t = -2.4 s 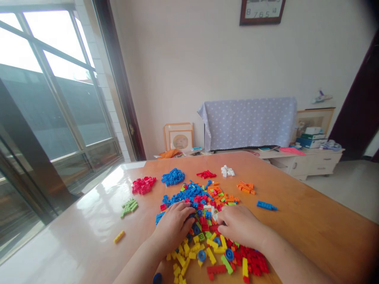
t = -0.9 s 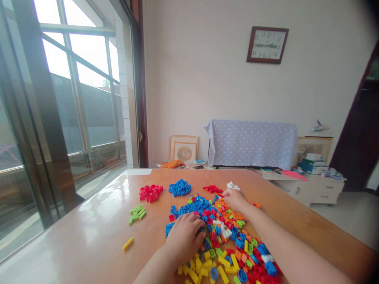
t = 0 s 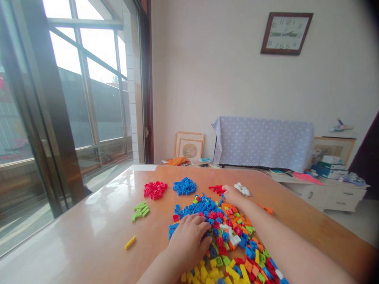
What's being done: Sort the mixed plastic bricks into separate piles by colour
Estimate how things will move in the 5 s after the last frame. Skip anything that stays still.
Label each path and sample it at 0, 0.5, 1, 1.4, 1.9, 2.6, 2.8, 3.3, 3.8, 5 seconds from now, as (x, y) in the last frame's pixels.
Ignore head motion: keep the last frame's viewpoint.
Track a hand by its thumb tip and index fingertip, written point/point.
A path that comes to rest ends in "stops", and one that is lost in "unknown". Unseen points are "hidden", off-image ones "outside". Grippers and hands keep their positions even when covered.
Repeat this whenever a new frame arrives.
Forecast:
left hand: (211, 240)/(214, 231) (212, 240)/(215, 231) (212, 240)/(214, 231) (211, 238)/(214, 231) (212, 235)/(215, 234) (213, 235)/(215, 234) (216, 244)/(215, 228) (210, 238)/(213, 233) (212, 232)/(213, 234) (212, 236)/(213, 235)
right hand: (226, 193)/(223, 190) (220, 196)/(221, 194) (223, 196)/(225, 194) (235, 198)/(232, 198) (276, 265)/(263, 231) (247, 266)/(237, 234) (240, 252)/(232, 232) (227, 226)/(219, 217) (249, 213)/(243, 214) (279, 261)/(276, 260)

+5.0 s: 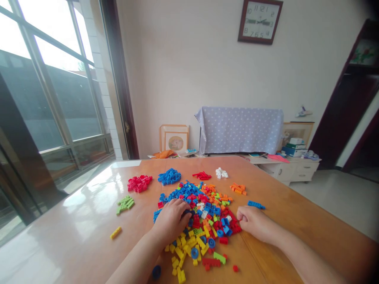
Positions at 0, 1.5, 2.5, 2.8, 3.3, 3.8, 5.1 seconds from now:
left hand: (190, 214)/(192, 213) (191, 209)/(193, 213) (183, 223)/(188, 212) (185, 218)/(188, 213) (191, 216)/(191, 212) (187, 210)/(191, 213) (180, 207)/(182, 202)
right hand: (245, 224)/(243, 223) (236, 192)/(231, 189) (222, 197)/(221, 201) (218, 200)/(218, 206) (207, 213)/(202, 214) stops

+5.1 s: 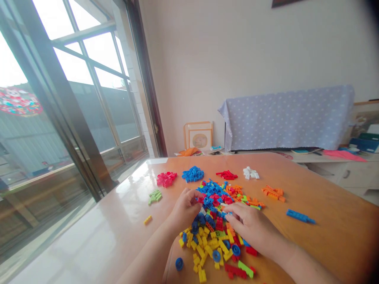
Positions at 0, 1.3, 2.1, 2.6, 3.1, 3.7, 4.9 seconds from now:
small pink-red brick: (199, 200) (162, 177) (152, 187) (155, 185) (158, 183) stops
left hand: (201, 205)/(203, 200) (164, 175)/(162, 175) (148, 182)/(145, 182) unknown
right hand: (230, 216)/(224, 214) (233, 210)/(226, 209) (232, 211)/(226, 210) (233, 210)/(227, 211) (235, 208)/(230, 209) (239, 214)/(235, 219) (254, 211)/(250, 213)

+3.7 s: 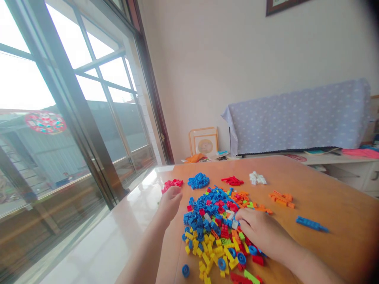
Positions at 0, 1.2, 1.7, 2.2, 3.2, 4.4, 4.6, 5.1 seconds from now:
long blue brick: hidden hidden hidden hidden hidden (280, 190) (278, 195) (301, 215)
left hand: (184, 193)/(183, 191) (202, 212)/(202, 205) (215, 221)/(211, 209) (212, 218)/(211, 212) stops
right hand: (243, 220)/(240, 226) (259, 218)/(255, 220) (273, 213)/(271, 215) (275, 214)/(269, 212) (269, 217)/(267, 213) (286, 194)/(284, 193) (287, 198)/(285, 195) (309, 214)/(309, 217)

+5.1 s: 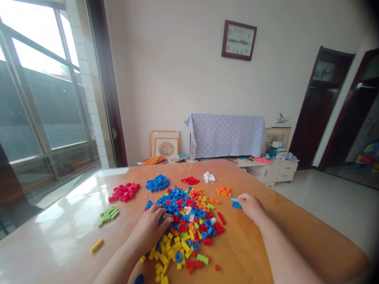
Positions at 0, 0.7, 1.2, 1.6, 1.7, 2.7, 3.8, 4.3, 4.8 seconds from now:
long red brick: (221, 218) (221, 218) (221, 218) (221, 218) (221, 218) (214, 205) (189, 179) stops
left hand: (170, 218)/(169, 213) (170, 217)/(169, 212) (169, 217)/(169, 212) (170, 217)/(170, 213) (171, 217)/(171, 213) (168, 214)/(170, 211) (162, 208)/(163, 209) stops
right hand: (239, 199)/(238, 202) (235, 203)/(236, 200) (240, 199)/(239, 199) (238, 196)/(237, 198) (236, 196)/(235, 199) (218, 208)/(221, 211) (193, 180)/(193, 180) (193, 183)/(194, 180) (190, 186)/(191, 182)

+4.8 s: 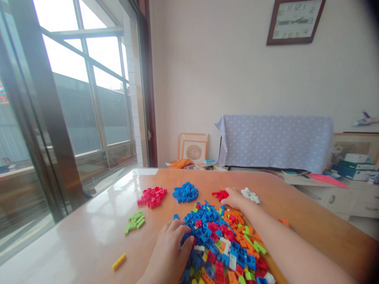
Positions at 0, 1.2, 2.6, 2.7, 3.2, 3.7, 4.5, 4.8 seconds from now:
small pink-red brick: hidden hidden hidden hidden (187, 243) (186, 245) (194, 233) (184, 226)
left hand: (193, 236)/(194, 234) (206, 248)/(205, 238) (199, 250)/(202, 249) (197, 247)/(202, 244) (179, 238)/(185, 235) (179, 252)/(188, 249) (193, 244)/(194, 242) (184, 233)/(185, 232)

